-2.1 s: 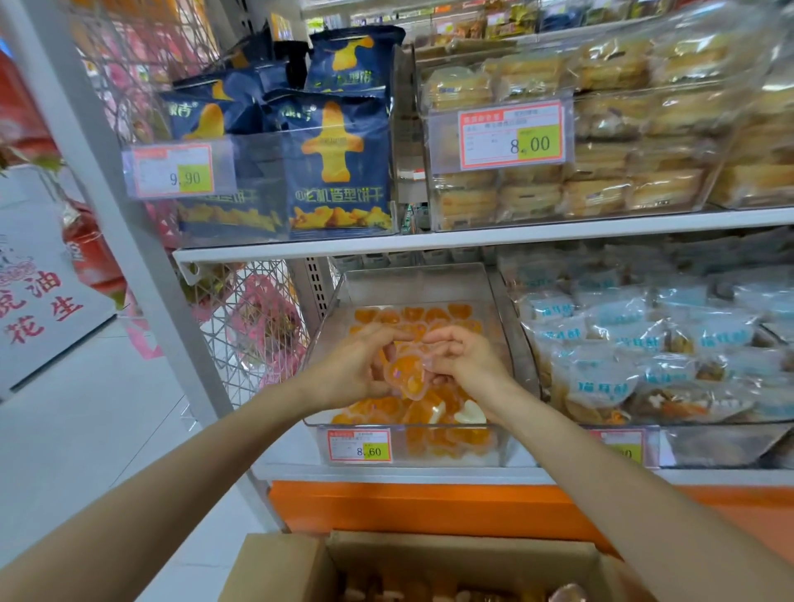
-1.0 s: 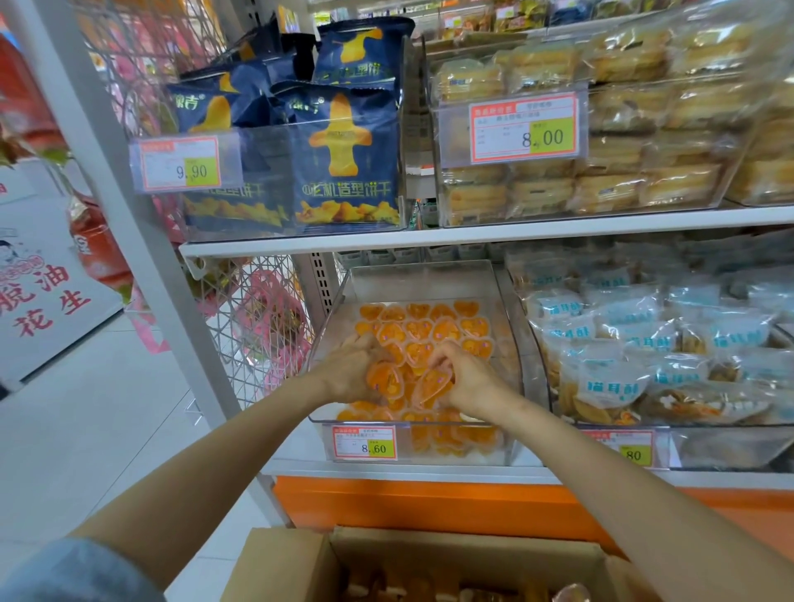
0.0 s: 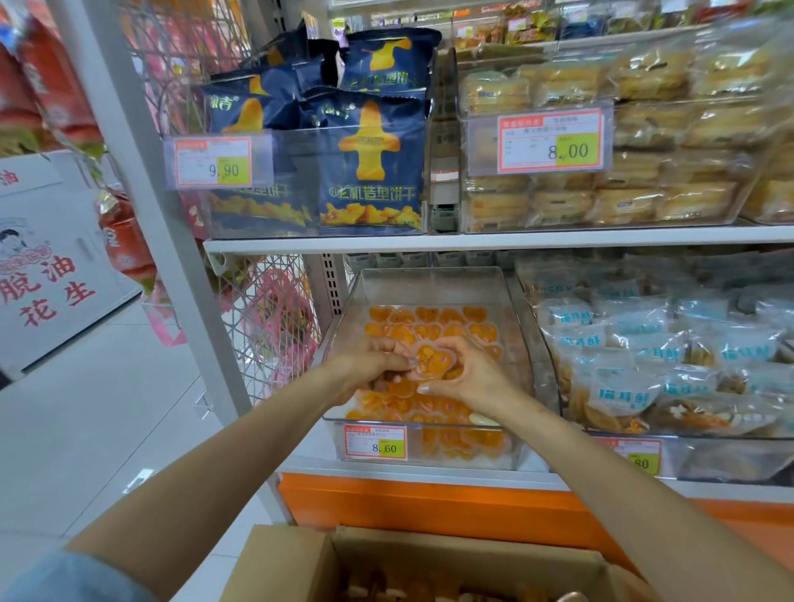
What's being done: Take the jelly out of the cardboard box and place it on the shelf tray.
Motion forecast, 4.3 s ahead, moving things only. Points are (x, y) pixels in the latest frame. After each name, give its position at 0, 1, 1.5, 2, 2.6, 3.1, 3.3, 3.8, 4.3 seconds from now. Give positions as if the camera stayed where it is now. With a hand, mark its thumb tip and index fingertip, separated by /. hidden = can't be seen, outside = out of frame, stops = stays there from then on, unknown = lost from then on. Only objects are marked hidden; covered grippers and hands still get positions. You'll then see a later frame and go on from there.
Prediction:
orange heart jelly cup: (397, 382) (396, 379) (425, 374) hidden hidden (430, 381) stops
orange heart jelly cup: (432, 361) (432, 378) (455, 397) hidden hidden hidden hidden hidden hidden
orange heart jelly cup: (485, 419) (485, 419) (485, 419) (484, 379) (462, 342) (468, 339) (468, 364) (461, 378) (462, 381)
left hand: (418, 365)/(413, 365) (398, 401)/(402, 355) (432, 392)/(435, 350) (481, 399)/(487, 380) (450, 327)/(457, 345) (437, 334)/(436, 333) (413, 344)/(409, 333) (414, 376)/(423, 355) (410, 394)/(425, 376)
right hand: (412, 388)/(430, 338) (423, 397)/(423, 355) (439, 360)/(436, 327) (497, 350)/(475, 333) (458, 348)/(470, 313) (456, 355)/(467, 312) (457, 384)/(458, 341) (451, 401)/(451, 356) (456, 401)/(450, 355)

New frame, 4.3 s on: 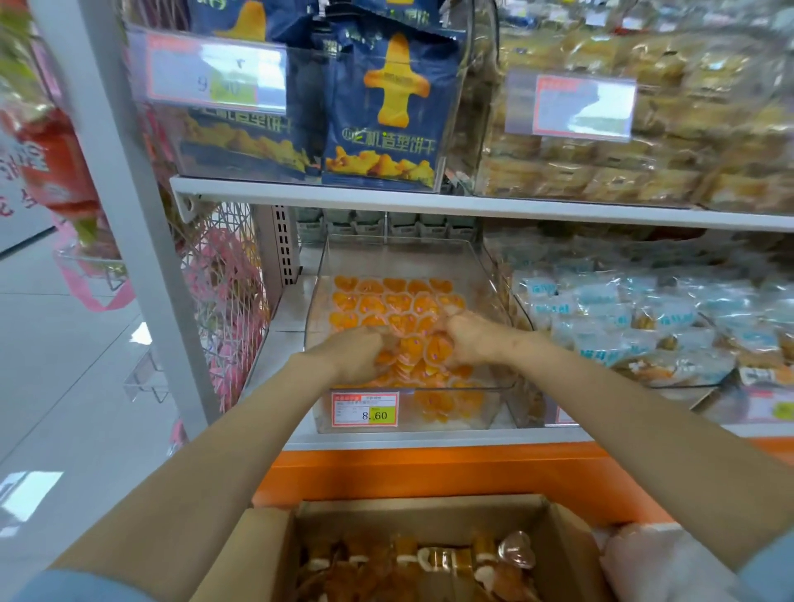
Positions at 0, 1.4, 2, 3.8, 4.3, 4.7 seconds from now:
orange heart jelly cup: hidden hidden hidden (465, 485) (494, 423) (488, 396)
orange heart jelly cup: hidden hidden hidden (498, 518) (509, 473) (496, 442)
left hand: (391, 362)/(403, 345) (373, 580)/(362, 537) (379, 584)/(373, 550) unknown
right hand: (435, 368)/(425, 324) (415, 595)/(410, 535) (398, 584)/(399, 549) (466, 508)/(433, 466) (492, 451)/(466, 391) (480, 421)/(462, 367)

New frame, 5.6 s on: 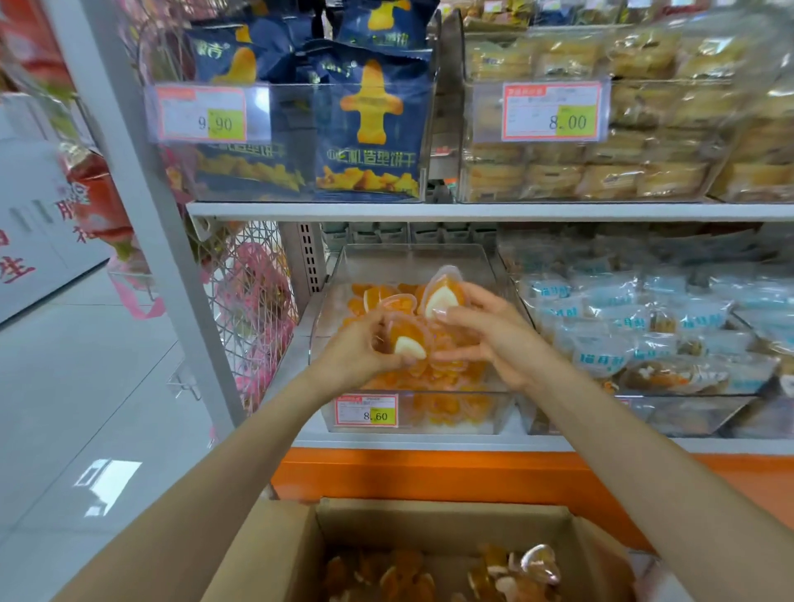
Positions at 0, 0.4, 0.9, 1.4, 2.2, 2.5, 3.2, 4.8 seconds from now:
orange heart jelly cup: (443, 295) (442, 306) (449, 320) (475, 303) (472, 347) stops
orange heart jelly cup: (407, 339) (388, 312) (403, 319) (414, 324) (401, 320) (406, 322) (428, 315) (394, 310)
left hand: (414, 363)/(405, 330) (392, 335)/(383, 308) (409, 341)/(396, 312) (419, 342)/(409, 311) (415, 338)/(398, 307) (415, 339)/(399, 310) (434, 338)/(421, 303) (384, 322)/(381, 318)
right hand: (432, 315)/(429, 291) (432, 318)/(431, 293) (436, 327)/(443, 308) (468, 321)/(464, 283) (465, 380)/(474, 336) (467, 377)/(463, 327) (423, 341)/(418, 296) (446, 330)/(445, 320)

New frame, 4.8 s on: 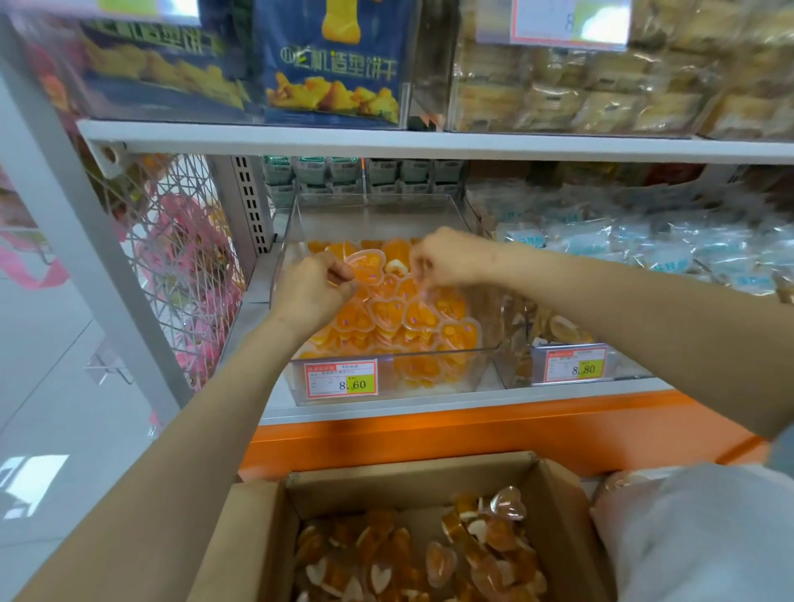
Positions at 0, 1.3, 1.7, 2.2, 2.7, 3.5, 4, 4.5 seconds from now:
orange heart jelly cup: (365, 267) (410, 334) (397, 332) hidden hidden hidden hidden hidden
orange heart jelly cup: (397, 258) (397, 258) (397, 258) (396, 247) (400, 270) (431, 280) (428, 284) hidden
left hand: (355, 281)/(351, 277) (407, 332)/(413, 331) (407, 340)/(409, 338) (352, 287)/(360, 289) (391, 268)/(396, 273) (385, 335)/(373, 332) (386, 337)/(367, 343) (340, 277)/(334, 276)
right hand: (421, 288)/(419, 276) (436, 263)/(434, 260) (418, 253)/(413, 249) (388, 259)/(399, 232) (402, 301)/(396, 261) (420, 291)/(410, 278) (416, 294)/(408, 286) (335, 282)/(323, 237)

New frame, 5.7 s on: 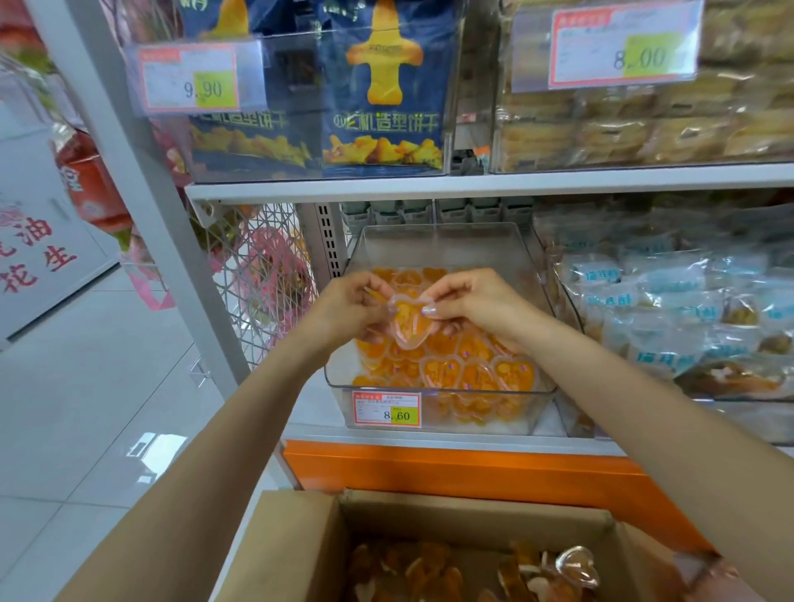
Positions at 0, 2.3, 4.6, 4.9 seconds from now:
orange heart jelly cup: hidden hidden (423, 437) (415, 324)
orange heart jelly cup: hidden hidden (507, 412) (468, 293)
orange heart jelly cup: hidden hidden (556, 417) (503, 318)
left hand: (397, 310)/(394, 299) (430, 571)/(445, 542) (421, 447)/(443, 419) (416, 317)/(439, 296)
right hand: (425, 317)/(421, 306) (482, 598)/(464, 578) (547, 411)/(570, 430) (490, 293)/(492, 306)

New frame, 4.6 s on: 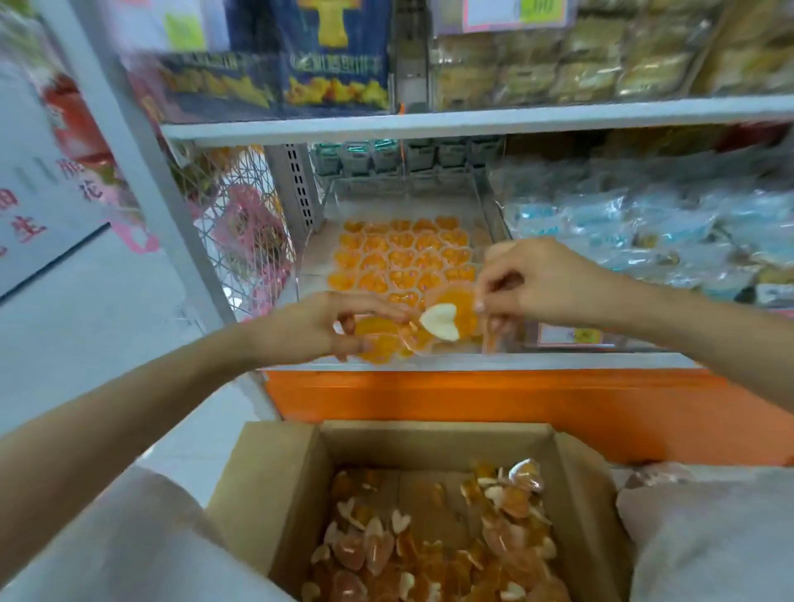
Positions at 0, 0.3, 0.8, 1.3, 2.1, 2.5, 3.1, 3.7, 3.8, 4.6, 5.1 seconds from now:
orange heart jelly cup: (378, 339) (377, 259) (366, 242) (356, 235) (345, 283) (348, 286) hidden hidden hidden hidden hidden
orange heart jelly cup: (447, 317) (424, 233) (395, 242) (395, 242) (395, 242) (395, 242) (397, 242) (386, 242) (385, 239) (362, 223) (359, 209)
orange heart jelly cup: (489, 323) (456, 256) (418, 215) (419, 220) (422, 228) stops
left hand: (377, 345)/(396, 326) (377, 251)/(397, 234) (359, 241)/(364, 228) (347, 236)/(347, 224) (309, 248)/(312, 233) (311, 243)/(314, 233) (403, 254)/(392, 222) (393, 254)/(384, 244) (394, 261)/(389, 238) (371, 240)/(369, 214) (370, 222)/(349, 188)
right hand: (474, 308)/(490, 320) (441, 229)/(443, 242) (403, 220)/(398, 198) (362, 235)/(366, 227) (347, 293)/(340, 284) (340, 294)/(345, 288) (424, 213)/(423, 216) (428, 225)/(428, 229) (428, 225)/(427, 229) (427, 223)/(428, 227) (424, 221)/(425, 222)

